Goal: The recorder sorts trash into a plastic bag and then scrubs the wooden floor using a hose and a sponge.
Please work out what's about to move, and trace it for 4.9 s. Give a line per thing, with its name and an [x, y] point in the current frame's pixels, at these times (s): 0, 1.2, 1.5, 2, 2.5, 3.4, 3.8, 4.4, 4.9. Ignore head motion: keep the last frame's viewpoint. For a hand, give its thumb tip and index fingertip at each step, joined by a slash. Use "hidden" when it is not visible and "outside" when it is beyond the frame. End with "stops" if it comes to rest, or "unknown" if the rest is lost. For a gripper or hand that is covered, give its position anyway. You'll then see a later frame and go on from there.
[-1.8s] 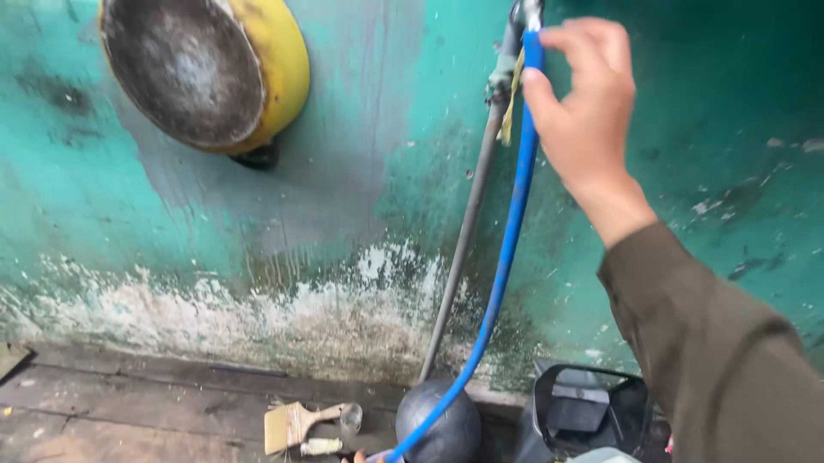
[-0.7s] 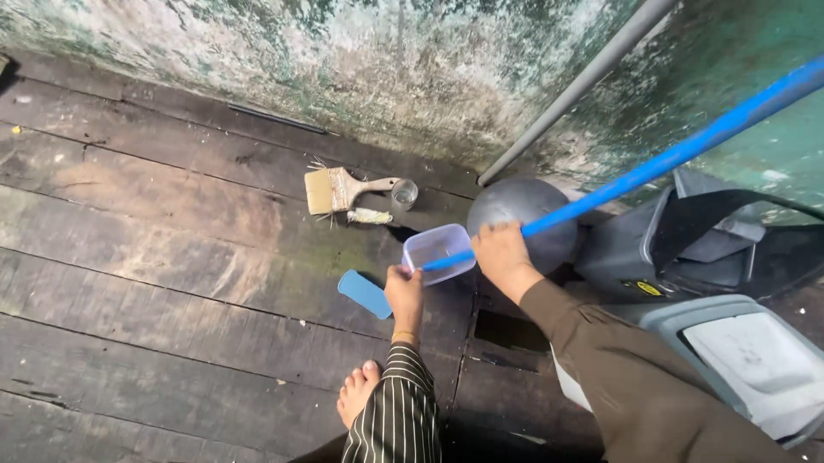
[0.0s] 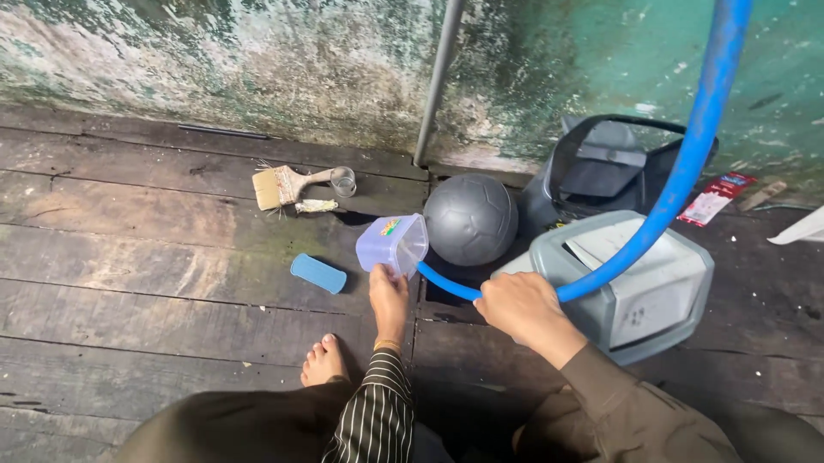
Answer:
blue water hose: [663, 215] [633, 244] [632, 247] [681, 253] [667, 239] [582, 291] [560, 290] [586, 336] [687, 395]
translucent purple plastic container: [391, 246] [429, 285] [432, 279] [367, 271] stops
blue scrub brush: [318, 273] [318, 273] [318, 273] [318, 273] [318, 273] [318, 273] [318, 273] [317, 265] [448, 207]
small clear plastic cup: [344, 181] [344, 181] [344, 181] [344, 181] [344, 181] [342, 181] [366, 268] [367, 283] [367, 283]
gray soccer ball: [470, 220] [470, 220] [470, 220] [470, 220] [456, 234] [427, 208] stops
left hand: [406, 275]/[391, 273] [434, 314]/[424, 309] [432, 320]/[425, 309] [370, 295]/[365, 304] [404, 270]/[426, 275] [342, 193]/[340, 194] [379, 279]/[376, 271] [334, 265]/[290, 250] [454, 219]/[421, 194]
right hand: [479, 304]/[498, 307] [527, 326]/[529, 332] [529, 324]/[532, 332] [545, 332]/[548, 342] [544, 354]/[547, 361] [509, 286]/[510, 270] [494, 291]/[502, 287] [517, 330]/[528, 319] [734, 456]/[736, 405]

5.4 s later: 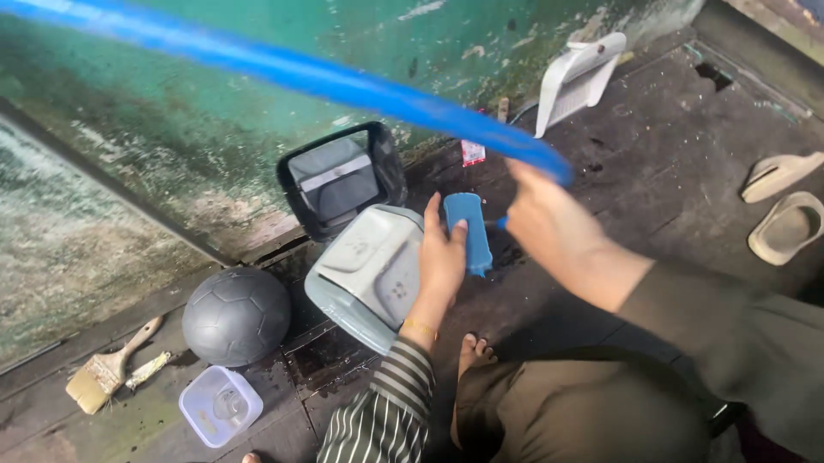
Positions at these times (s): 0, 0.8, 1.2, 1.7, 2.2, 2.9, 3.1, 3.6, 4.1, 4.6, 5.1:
blue water hose: [335, 85] [338, 125] [339, 145] [332, 156] [333, 150] [350, 172] [369, 164] [412, 154] [380, 129] [386, 120] [423, 114]
blue scrub brush: [467, 233] [482, 167] [493, 156] [483, 142] [475, 164] [441, 258] [529, 194] [501, 173] [471, 194] [511, 154] [536, 207]
left hand: [461, 224]/[435, 197] [499, 177]/[487, 161] [513, 173]/[499, 164] [497, 157]/[475, 155] [459, 144]/[453, 145] [410, 159]/[409, 158] [415, 148]/[408, 151] [415, 163]/[405, 157] [444, 142]/[424, 142] [463, 130]/[451, 141] [493, 114]/[460, 120]
right hand: [538, 219]/[552, 208] [527, 170]/[514, 151] [506, 209]/[530, 171] [489, 171]/[508, 147] [471, 170]/[472, 131] [464, 253]/[454, 237] [523, 212]/[520, 213] [494, 194]/[496, 189] [484, 195]/[480, 195] [518, 168]/[518, 156] [543, 206]/[547, 214]

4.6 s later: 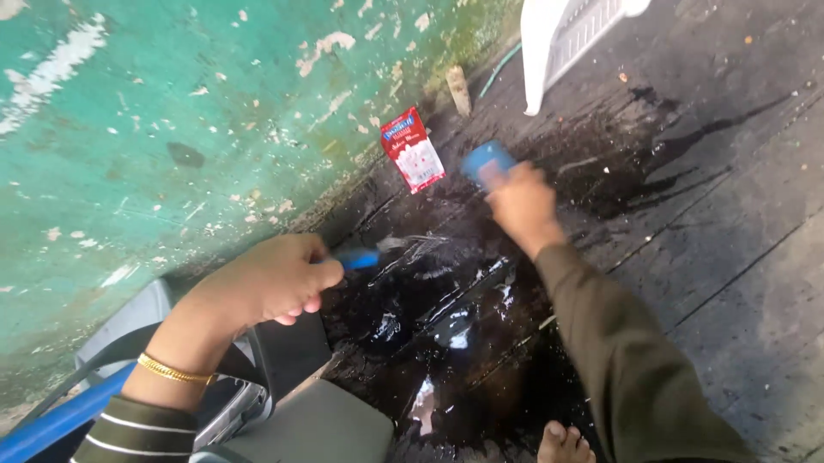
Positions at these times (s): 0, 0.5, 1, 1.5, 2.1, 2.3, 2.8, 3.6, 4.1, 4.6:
blue water hose: [122, 383] [218, 315] [210, 299] [202, 320] [273, 393] [261, 410] [201, 430] [201, 420] [219, 422] outside
blue scrub brush: [489, 166] [531, 271] [492, 277] [459, 274] [579, 342] [693, 213] [661, 221] [566, 216] [523, 290] [515, 292]
left hand: [340, 268]/[327, 286] [392, 225]/[334, 244] [366, 180]/[317, 212] [356, 173]/[323, 209] [418, 294]/[385, 316] [413, 295]/[389, 312] [350, 251]/[346, 290] [351, 230]/[354, 264] [357, 254]/[358, 275] [446, 311]/[437, 315]
right hand: [501, 196]/[499, 174] [536, 289]/[547, 290] [510, 291]/[516, 290] [479, 276]/[483, 267] [587, 349]/[587, 340] [670, 245]/[681, 231] [647, 240]/[655, 247] [573, 243]/[576, 225] [527, 292]/[540, 250] [491, 162]/[488, 183]

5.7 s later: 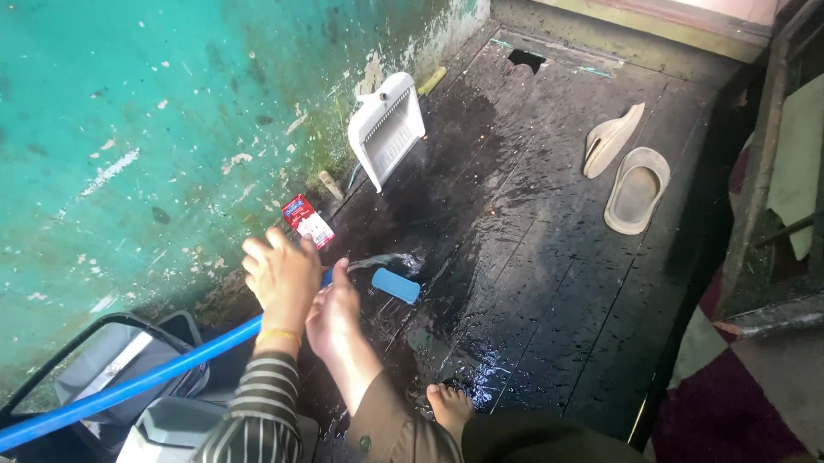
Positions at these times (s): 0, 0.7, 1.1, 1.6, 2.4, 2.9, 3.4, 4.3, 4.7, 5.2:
blue water hose: [167, 370] [302, 351] [171, 420] [222, 398] [205, 384] [209, 379] [208, 396] stops
left hand: [309, 238]/[276, 236] [333, 240]/[328, 238] [289, 300]/[277, 267] [206, 407]/[181, 373] [204, 398]/[179, 377] [210, 394]/[183, 371] [204, 405]/[183, 383] [208, 405]/[183, 384] [210, 404]/[185, 385] [214, 400]/[187, 386]
right hand: [345, 261]/[326, 276] [438, 358]/[430, 376] [336, 297]/[324, 308] [328, 293]/[318, 304] [338, 271]/[329, 282] [346, 264]/[338, 275] [346, 305]/[338, 313] [347, 294]/[340, 304] [350, 284]/[340, 296] [348, 279]/[339, 291]

